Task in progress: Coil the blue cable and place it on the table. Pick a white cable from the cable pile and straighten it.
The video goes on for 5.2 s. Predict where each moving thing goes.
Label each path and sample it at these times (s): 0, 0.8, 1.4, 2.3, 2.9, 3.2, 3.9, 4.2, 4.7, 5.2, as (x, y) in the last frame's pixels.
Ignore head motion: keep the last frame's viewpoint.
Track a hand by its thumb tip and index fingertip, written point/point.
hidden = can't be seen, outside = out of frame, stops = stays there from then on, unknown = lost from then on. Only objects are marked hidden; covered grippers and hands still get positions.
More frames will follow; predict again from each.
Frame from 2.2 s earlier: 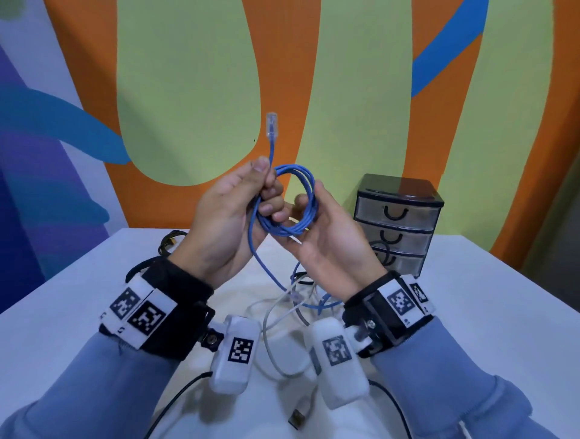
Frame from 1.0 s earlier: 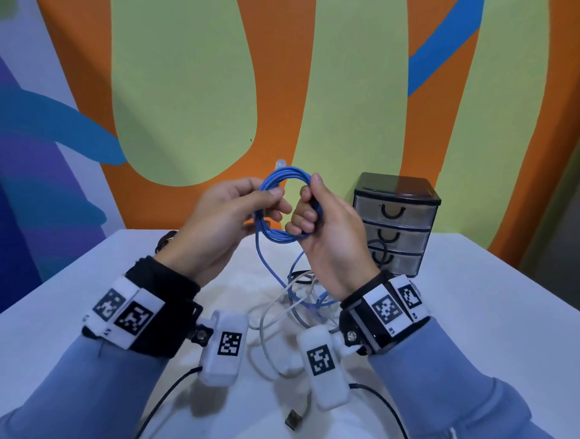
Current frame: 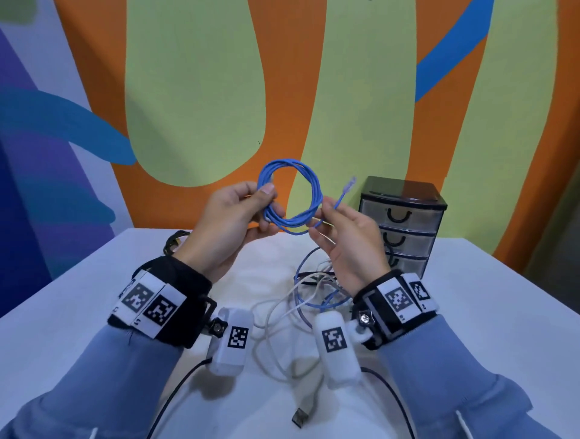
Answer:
blue network cable: (290, 194) (293, 211) (283, 235) (303, 236) (311, 237) (309, 243) (239, 209) (137, 234) (133, 259) (133, 259)
white USB cable: (276, 348) (276, 348) (276, 348) (276, 348) (276, 348) (276, 348) (276, 348) (270, 339) (258, 288) (323, 191)
tangled pile of cables: (319, 288) (319, 288) (319, 288) (319, 288) (319, 288) (319, 288) (319, 288) (317, 306) (302, 281) (319, 266)
left hand: (270, 188)/(274, 199) (279, 201)/(273, 199) (274, 188)/(272, 185) (292, 212)/(295, 220) (306, 219)/(299, 228) (305, 230)/(288, 244) (231, 197)/(220, 207) (136, 229)/(124, 237) (145, 238)/(118, 240) (308, 167)/(300, 194)
right hand: (324, 205)/(319, 200) (308, 206)/(311, 184) (299, 217)/(281, 208) (303, 205)/(303, 203) (311, 194)/(303, 202) (308, 203)/(301, 219) (300, 224)/(296, 221) (293, 293)/(297, 296) (287, 240)/(282, 242) (305, 218)/(301, 241)

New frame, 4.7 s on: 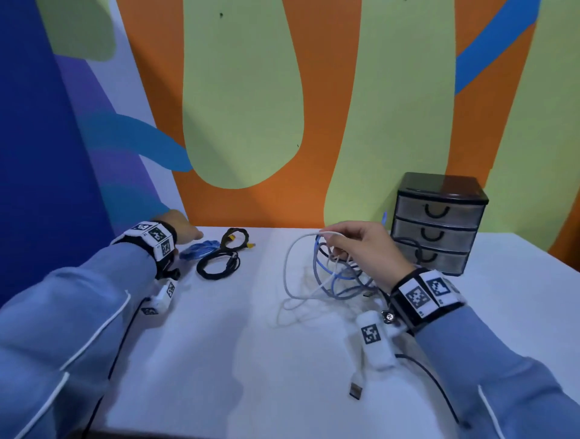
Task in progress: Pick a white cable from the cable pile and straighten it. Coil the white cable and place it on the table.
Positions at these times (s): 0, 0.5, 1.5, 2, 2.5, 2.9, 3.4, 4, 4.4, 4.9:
white USB cable: (304, 276) (359, 192) (350, 206) (327, 199) (273, 186) (337, 229) (346, 194) (299, 170) (334, 204) (311, 178)
tangled pile of cables: (343, 270) (357, 258) (354, 267) (348, 271) (363, 269) (357, 266) (361, 262) (365, 271) (360, 279) (360, 279)
left hand: (204, 235)/(182, 236) (346, 170)/(339, 194) (357, 215)/(353, 193) (308, 168)/(305, 179) (190, 142)/(198, 154) (328, 216)/(344, 189) (329, 183)/(327, 195) (283, 161)/(288, 174) (321, 198)/(327, 206) (306, 192)/(309, 203)
right hand: (327, 236)/(322, 237) (344, 215)/(340, 236) (350, 205)/(345, 224) (331, 226)/(330, 245) (342, 232)/(351, 247) (335, 228)/(336, 242) (341, 245)/(351, 239) (359, 237)/(375, 247) (338, 188)/(330, 225) (354, 165)/(324, 164)

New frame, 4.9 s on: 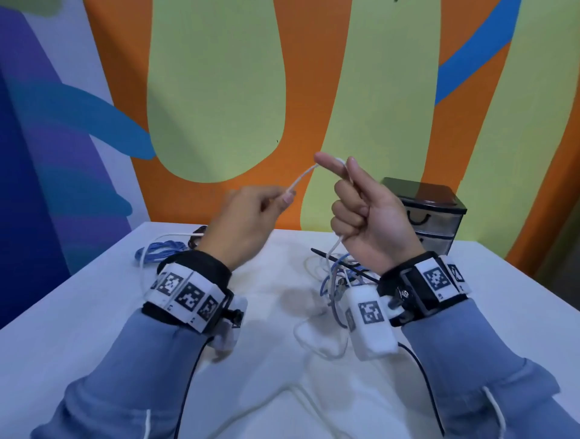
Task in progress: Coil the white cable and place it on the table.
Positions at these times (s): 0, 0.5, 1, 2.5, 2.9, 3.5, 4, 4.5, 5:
white USB cable: (305, 174) (340, 219) (294, 198) (323, 212) (328, 219) (318, 220) (316, 213) (347, 207) (341, 205)
left hand: (292, 190)/(292, 203) (336, 246)/(305, 263) (286, 173)/(271, 184) (303, 196)/(304, 206) (309, 219)/(322, 223) (329, 216)/(317, 204) (298, 189)/(307, 190) (329, 196)/(315, 216) (292, 181)/(306, 193)
right hand: (348, 164)/(314, 160) (344, 181)/(336, 166) (304, 197)/(300, 220) (345, 186)/(351, 206) (345, 190)/(337, 205) (334, 198)/(325, 227) (344, 195)/(331, 216) (370, 188)/(359, 202) (372, 187)/(354, 205)

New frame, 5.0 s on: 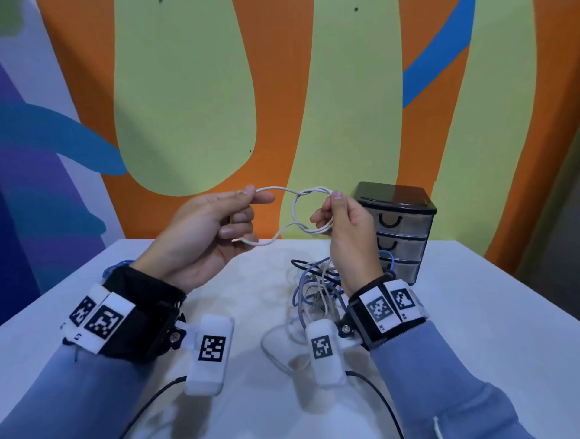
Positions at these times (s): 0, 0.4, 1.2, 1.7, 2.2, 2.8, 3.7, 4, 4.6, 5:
white USB cable: (306, 212) (315, 202) (299, 222) (290, 216) (302, 226) (294, 235) (278, 236) (280, 220) (254, 257) (281, 237)
left hand: (252, 190)/(269, 202) (257, 214)/(271, 218) (302, 233)/(300, 239) (238, 179)/(247, 182) (259, 206)/(268, 204) (303, 250)/(306, 239) (285, 225)/(268, 199) (249, 195)/(255, 175) (249, 199)/(252, 191) (279, 224)/(280, 222)
right hand: (338, 193)/(321, 212) (339, 190)/(326, 201) (311, 201)/(304, 226) (317, 215)/(306, 232) (322, 206)/(301, 201) (294, 210)/(279, 207) (287, 211)/(278, 216) (299, 203)/(292, 206) (264, 235)/(242, 246) (293, 208)/(275, 225)

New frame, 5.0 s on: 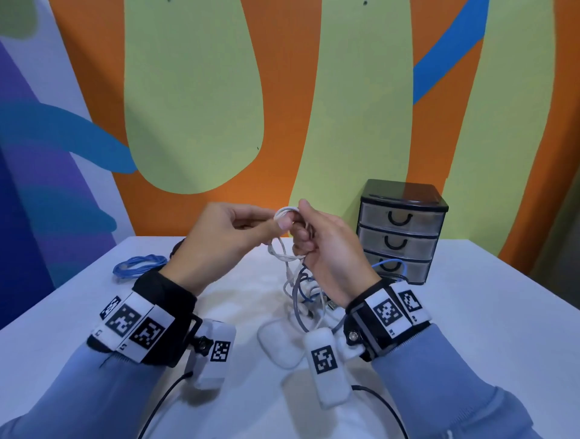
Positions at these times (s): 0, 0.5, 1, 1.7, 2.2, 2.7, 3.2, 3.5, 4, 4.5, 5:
white USB cable: (288, 234) (288, 237) (305, 228) (296, 236) (296, 234) (294, 232) (293, 245) (289, 238) (294, 238) (283, 242) (281, 239)
left hand: (286, 221)/(287, 219) (288, 241)/(286, 235) (248, 202)/(261, 195) (271, 225)/(274, 231) (294, 242)/(286, 206) (298, 232)/(297, 204) (279, 232)/(291, 209) (277, 221)/(274, 217) (253, 197)/(264, 211) (251, 200)/(242, 192) (280, 224)/(283, 213)
right hand: (301, 204)/(283, 222) (298, 205)/(291, 214) (303, 209)/(296, 211) (302, 212)/(296, 216) (308, 208)/(301, 212) (305, 209)/(297, 208) (300, 211)/(290, 212) (303, 214)/(285, 211) (302, 210)/(291, 210) (293, 211)/(281, 223) (289, 223)/(280, 235)

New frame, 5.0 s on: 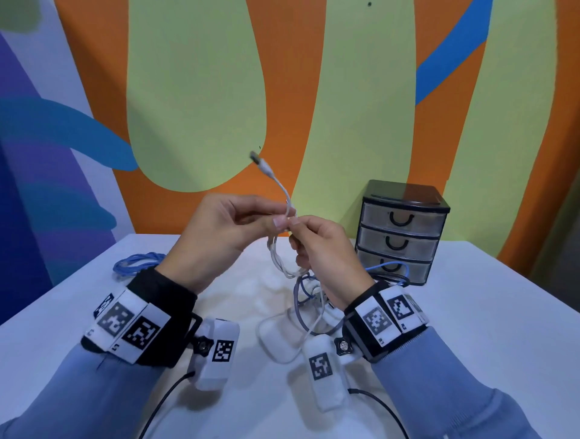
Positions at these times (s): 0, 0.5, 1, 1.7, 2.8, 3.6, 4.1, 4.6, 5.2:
white USB cable: (284, 237) (282, 254) (274, 253) (285, 240) (277, 241) (289, 247) (277, 234) (269, 240) (278, 233)
left hand: (284, 223)/(286, 212) (285, 248)/(263, 220) (263, 234)/(272, 241) (265, 216)/(274, 208) (269, 222)/(271, 220) (273, 239)/(277, 232) (274, 240)/(271, 223) (261, 229)/(257, 231) (273, 216)/(266, 217)
right hand: (292, 222)/(282, 234) (282, 226)/(269, 229) (274, 235)/(272, 227) (287, 223)/(284, 216) (284, 231)/(283, 217) (286, 227)/(277, 220) (290, 233)/(286, 215) (281, 233)/(275, 217) (292, 228)/(289, 213)

